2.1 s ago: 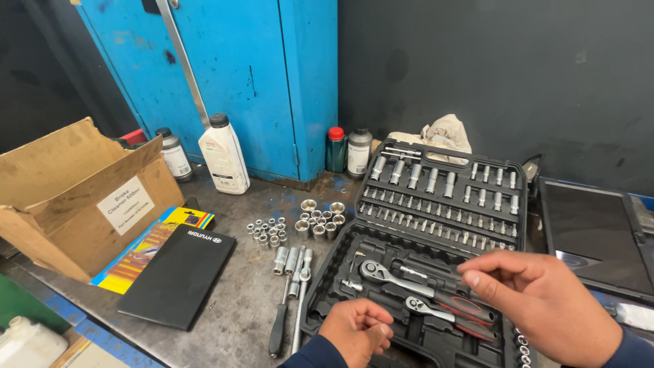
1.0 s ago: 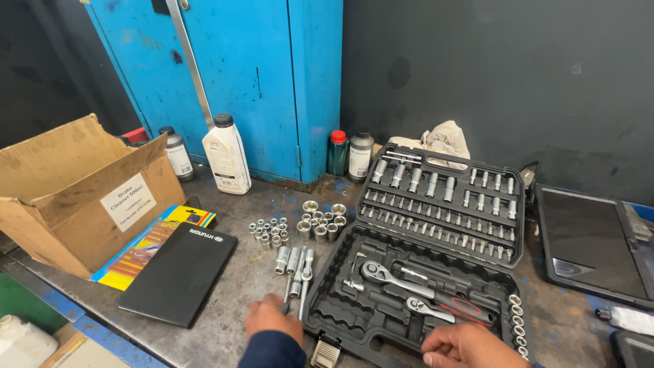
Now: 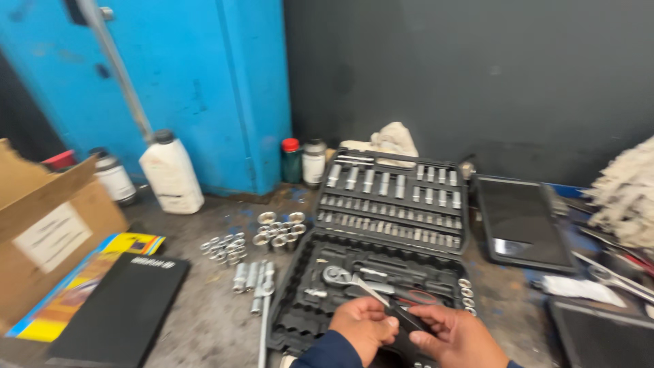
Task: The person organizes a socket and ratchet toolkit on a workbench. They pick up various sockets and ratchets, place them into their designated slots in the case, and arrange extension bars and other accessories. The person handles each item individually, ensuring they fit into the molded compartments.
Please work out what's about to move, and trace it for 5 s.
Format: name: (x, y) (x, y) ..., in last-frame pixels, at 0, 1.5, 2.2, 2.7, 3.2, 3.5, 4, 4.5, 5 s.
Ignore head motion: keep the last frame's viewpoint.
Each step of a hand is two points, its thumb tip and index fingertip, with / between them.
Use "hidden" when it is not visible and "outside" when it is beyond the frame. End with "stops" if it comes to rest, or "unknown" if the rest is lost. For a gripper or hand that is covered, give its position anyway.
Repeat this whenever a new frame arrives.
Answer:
black-handled socket driver: (396, 312) (426, 330) (421, 330) (414, 325) (402, 324) (417, 322) stops
long extension bar with sliding T adapter: (265, 317) (265, 317) (265, 317) (265, 317) (265, 317) (265, 309) (264, 314) (282, 292) (363, 238)
left hand: (393, 320)/(390, 308) (383, 329)/(390, 324) (392, 333)/(390, 332) (359, 322)/(369, 307) (242, 323)/(244, 314) (262, 331)/(250, 325) (261, 356)/(247, 353) (291, 340)/(286, 338) (395, 292)/(389, 279)
right hand: (414, 339)/(404, 311) (446, 324)/(434, 317) (437, 332)/(429, 325) (443, 335)/(427, 323) (402, 320)/(396, 304) (386, 321)/(381, 307) (370, 344)/(366, 331) (338, 328)/(329, 329) (374, 269)/(372, 273)

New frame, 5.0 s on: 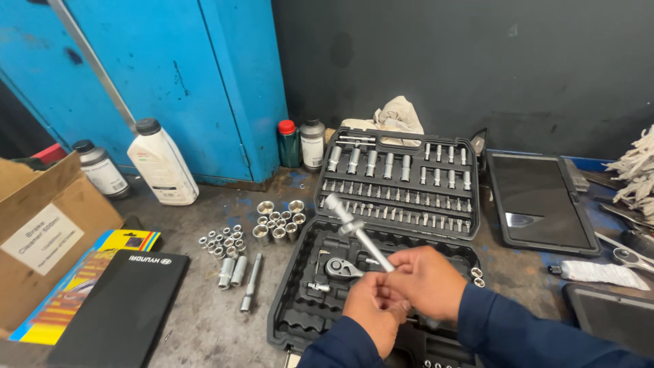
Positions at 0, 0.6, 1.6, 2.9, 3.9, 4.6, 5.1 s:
long extension bar with sliding T adapter: (368, 243) (377, 236) (378, 246) (386, 271) stops
short chrome extension bar: (251, 283) (251, 283) (251, 283) (282, 272) (350, 295) (376, 354) (399, 335)
left hand: (405, 305)/(398, 289) (335, 234)/(338, 223) (330, 246)/(335, 239) (265, 318)/(276, 315) (344, 346)/(358, 343) (342, 359)/(340, 343) (358, 351)/(354, 354)
right hand: (381, 281)/(379, 285) (408, 248)/(400, 244) (409, 255)/(406, 247) outside/(353, 353) (362, 350)/(348, 333) (420, 363)/(409, 354) (429, 342)/(417, 328)

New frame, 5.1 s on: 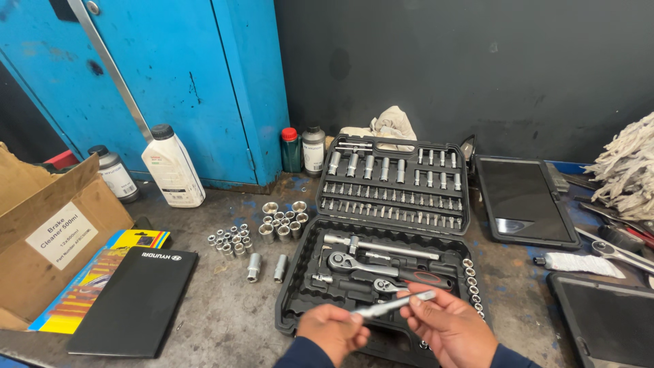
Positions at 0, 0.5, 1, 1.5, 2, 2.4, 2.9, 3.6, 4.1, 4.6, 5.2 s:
short chrome extension bar: (393, 304) (456, 253) (437, 246) (414, 262) (410, 263) (418, 267) (419, 266) (414, 265) (407, 254) (427, 267) (427, 267)
wide spark plug socket: (253, 268) (253, 268) (253, 268) (253, 268) (253, 268) (253, 268) (253, 268) (253, 268) (255, 257) (262, 258) (317, 263)
left hand: (358, 317)/(354, 320) (384, 326)/(381, 329) (383, 322)/(378, 327) (377, 323)/(373, 329) (377, 330)/(372, 334) (374, 331)/(369, 334) (376, 331)/(371, 335) (336, 310)/(333, 310) (263, 261)/(247, 262) (262, 261)/(261, 258) (305, 266)/(315, 255)
right hand: (418, 304)/(408, 295) (450, 256)/(442, 259) (454, 238)/(448, 240) (430, 266)/(427, 259) (425, 269)/(423, 262) (436, 258)/(434, 254) (450, 275)/(446, 265) (441, 267)/(442, 256) (430, 272)/(429, 260) (389, 290)/(381, 276) (330, 287)/(321, 242)

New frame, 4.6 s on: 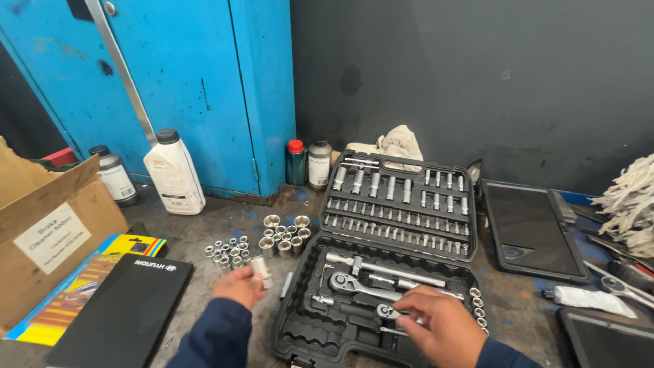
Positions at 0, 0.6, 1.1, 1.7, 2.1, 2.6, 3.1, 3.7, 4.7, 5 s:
wide spark plug socket: (262, 272) (327, 290) (340, 292) (350, 289) (381, 306) (437, 337) (379, 336) stops
left hand: (261, 276)/(261, 272) (315, 293)/(325, 280) (321, 290)/(333, 285) (334, 308)/(340, 288) (358, 319)/(368, 301) (370, 317)/(374, 312) (308, 315)/(311, 314) (351, 326)/(353, 320) (357, 333)/(359, 327) (362, 333)/(360, 325)
right hand: (401, 321)/(393, 305) (343, 321)/(334, 268) (353, 310)/(348, 278) (372, 298)/(360, 291) (453, 263)/(437, 264) (454, 353)/(436, 330) (394, 348)/(389, 329) (397, 335)/(398, 331) (421, 321)/(415, 320) (453, 298)/(451, 295)

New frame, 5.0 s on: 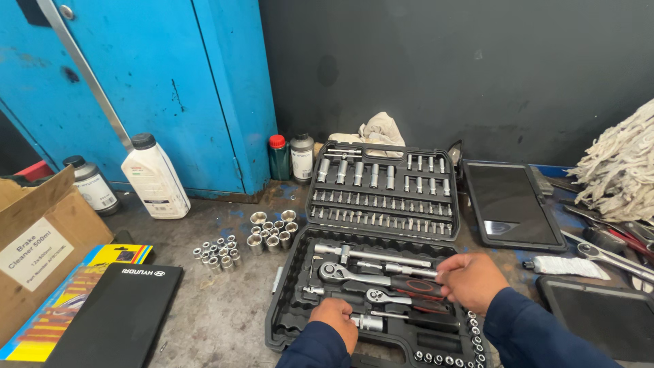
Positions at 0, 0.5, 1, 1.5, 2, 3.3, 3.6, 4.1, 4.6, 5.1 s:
slim spark plug socket: (277, 279) (277, 279) (277, 279) (264, 264) (377, 272) (431, 341) (432, 341) (448, 344) stops
left hand: (350, 321)/(348, 313) (334, 314)/(336, 307) (269, 278)/(275, 253) (272, 281)/(271, 248) (376, 303)/(376, 250) (372, 330)/(373, 313) (366, 327)/(367, 310) (367, 339)/(369, 326) (356, 332)/(367, 322) (298, 348)/(317, 330)
right hand: (436, 278)/(435, 276) (377, 318)/(380, 319) (379, 309)/(383, 310) (387, 297)/(388, 296) (384, 279)/(372, 277) (438, 347)/(423, 328) (435, 349)/(421, 333) (447, 352)/(437, 331) (395, 342)/(381, 321) (379, 363)/(370, 351)

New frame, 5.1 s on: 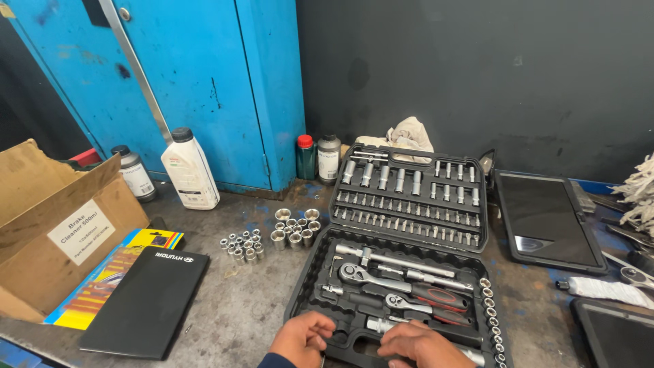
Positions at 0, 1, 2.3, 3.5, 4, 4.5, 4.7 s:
large short chrome socket: (278, 239) (279, 233) (402, 265) (413, 258) (412, 264) (430, 280) (437, 280)
left hand: (312, 344)/(331, 329) (286, 240)/(281, 231) (385, 257)/(396, 265) (403, 252)/(408, 240) (404, 258)/(409, 247) (419, 278)/(419, 267) (415, 283)/(415, 274)
right hand: (393, 367)/(383, 354) (344, 276)/(337, 270) (408, 281)/(402, 257) (427, 267)/(410, 252) (427, 271)/(411, 259) (433, 289)/(429, 285) (440, 290)/(436, 289)

